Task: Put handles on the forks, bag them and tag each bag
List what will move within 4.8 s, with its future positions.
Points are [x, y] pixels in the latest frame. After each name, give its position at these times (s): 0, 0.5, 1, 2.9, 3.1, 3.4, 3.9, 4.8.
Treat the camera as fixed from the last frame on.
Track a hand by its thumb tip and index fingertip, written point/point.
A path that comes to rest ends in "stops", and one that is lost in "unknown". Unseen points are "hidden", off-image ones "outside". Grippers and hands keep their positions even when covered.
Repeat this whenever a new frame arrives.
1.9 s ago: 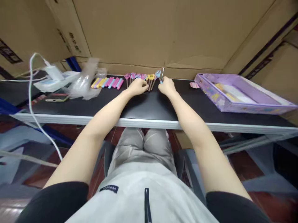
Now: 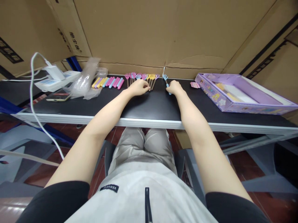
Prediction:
long clear plastic bag: hidden hidden hidden hidden hidden hidden [87, 75] [131, 65]
right hand: [169, 90]/[168, 87] [169, 90]/[168, 87] [167, 88]/[169, 85] [166, 87]/[168, 84] [166, 87]/[168, 85] [166, 87]/[168, 85] [166, 87]/[167, 85] [159, 82]/[160, 77]

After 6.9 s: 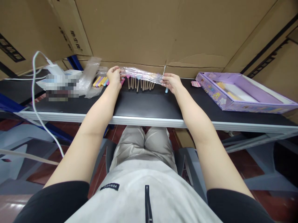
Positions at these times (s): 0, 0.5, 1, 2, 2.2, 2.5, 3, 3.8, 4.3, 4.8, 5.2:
blue hand-shaped fork with blue handle: [168, 85] [168, 85] [168, 85] [168, 85] [168, 85] [168, 85] [168, 85] [170, 85] [171, 85] [174, 86] [175, 85]
long clear plastic bag: [139, 74] [139, 79] [138, 83] [134, 85] [133, 85] [133, 86] [133, 85] stops
left hand: [122, 70]/[119, 66] [116, 75]/[110, 68] [117, 75]/[111, 68] [149, 94]/[149, 79] [149, 94]/[150, 81] [147, 90]/[150, 81] [144, 89]/[148, 82] [144, 89]/[147, 82] stops
right hand: [163, 79]/[163, 74] [161, 82]/[162, 77] [159, 85]/[160, 79] [155, 86]/[155, 81] [154, 86]/[154, 81] [153, 86]/[153, 80] [158, 82]/[157, 79] [170, 87]/[171, 87] [171, 89]/[172, 90] [178, 90]/[176, 89] [179, 89]/[177, 88]

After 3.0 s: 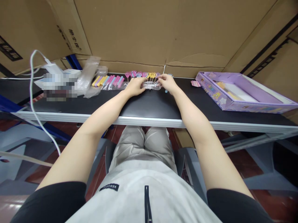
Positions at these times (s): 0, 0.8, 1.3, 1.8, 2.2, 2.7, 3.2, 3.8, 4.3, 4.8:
blue hand-shaped fork with blue handle: [168, 84] [170, 84] [172, 85] [174, 85] [175, 85] [168, 77] [170, 83] [166, 83] [162, 83] [162, 83]
long clear plastic bag: [133, 85] [132, 85] [131, 85] [131, 84] [130, 84] [127, 83] stops
left hand: [144, 89]/[148, 82] [144, 88]/[147, 82] [143, 88]/[147, 82] [142, 87]/[146, 81] [142, 87]/[146, 82] [139, 85]/[142, 81] [139, 86]/[142, 80] [139, 86]/[143, 81] [143, 88]/[143, 83] [145, 90]/[142, 85]
right hand: [157, 81]/[157, 78] [170, 87]/[171, 86] [171, 89]/[172, 90] [178, 90]/[176, 89] [179, 89]/[177, 87] [172, 80]/[173, 78] [175, 82]/[175, 82] [173, 83]/[171, 82] [168, 82]/[167, 81] [166, 82]/[167, 81]

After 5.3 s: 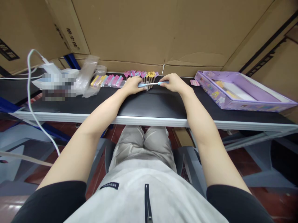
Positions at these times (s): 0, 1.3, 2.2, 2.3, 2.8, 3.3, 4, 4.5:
blue hand-shaped fork with blue handle: [155, 84] [148, 81] [141, 83] [140, 83] [136, 84] [131, 85] [129, 86] [129, 86]
right hand: [159, 85]/[157, 83] [159, 81]/[158, 80] [154, 83]/[152, 81] [154, 83]/[151, 82] [150, 84]/[150, 83] [147, 86]/[150, 84] [143, 87]/[151, 86] [143, 88]/[147, 85]

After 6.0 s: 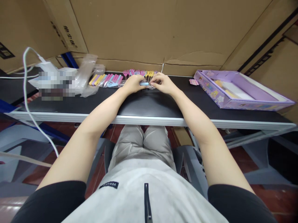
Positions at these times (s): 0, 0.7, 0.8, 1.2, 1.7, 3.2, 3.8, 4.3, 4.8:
blue hand-shaped fork with blue handle: [127, 84] [128, 83] [130, 83] [140, 82] [156, 75] [160, 76] [148, 79] [138, 81] [137, 83]
long clear plastic bag: [127, 84] [128, 83] [130, 83] [139, 82] [156, 73] [163, 75] [152, 78] [142, 81] [140, 82]
left hand: [147, 87]/[144, 85] [146, 87]/[147, 88] [147, 87]/[149, 88] [156, 89]/[157, 92] [158, 94]/[163, 97] [149, 87]/[152, 78] [138, 83]/[141, 79] [130, 84]/[131, 82] [128, 85]/[129, 83]
right hand: [146, 85]/[150, 85] [145, 83]/[151, 85] [146, 79]/[152, 83] [150, 75]/[150, 81] [156, 67]/[156, 74] [155, 77]/[156, 74] [165, 73]/[164, 72] [162, 82]/[162, 78] [163, 85]/[163, 79]

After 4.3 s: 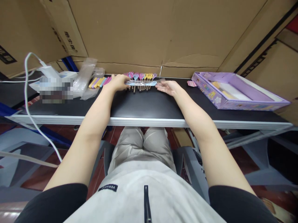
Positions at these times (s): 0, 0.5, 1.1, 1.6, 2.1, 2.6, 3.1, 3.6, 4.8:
right hand: [161, 84]/[160, 80] [161, 86]/[161, 81] [161, 86]/[161, 81] [161, 87]/[160, 82] [160, 87]/[159, 82] [160, 88]/[158, 85] [161, 87]/[158, 85] [189, 84]/[189, 82] [196, 83]/[194, 80]

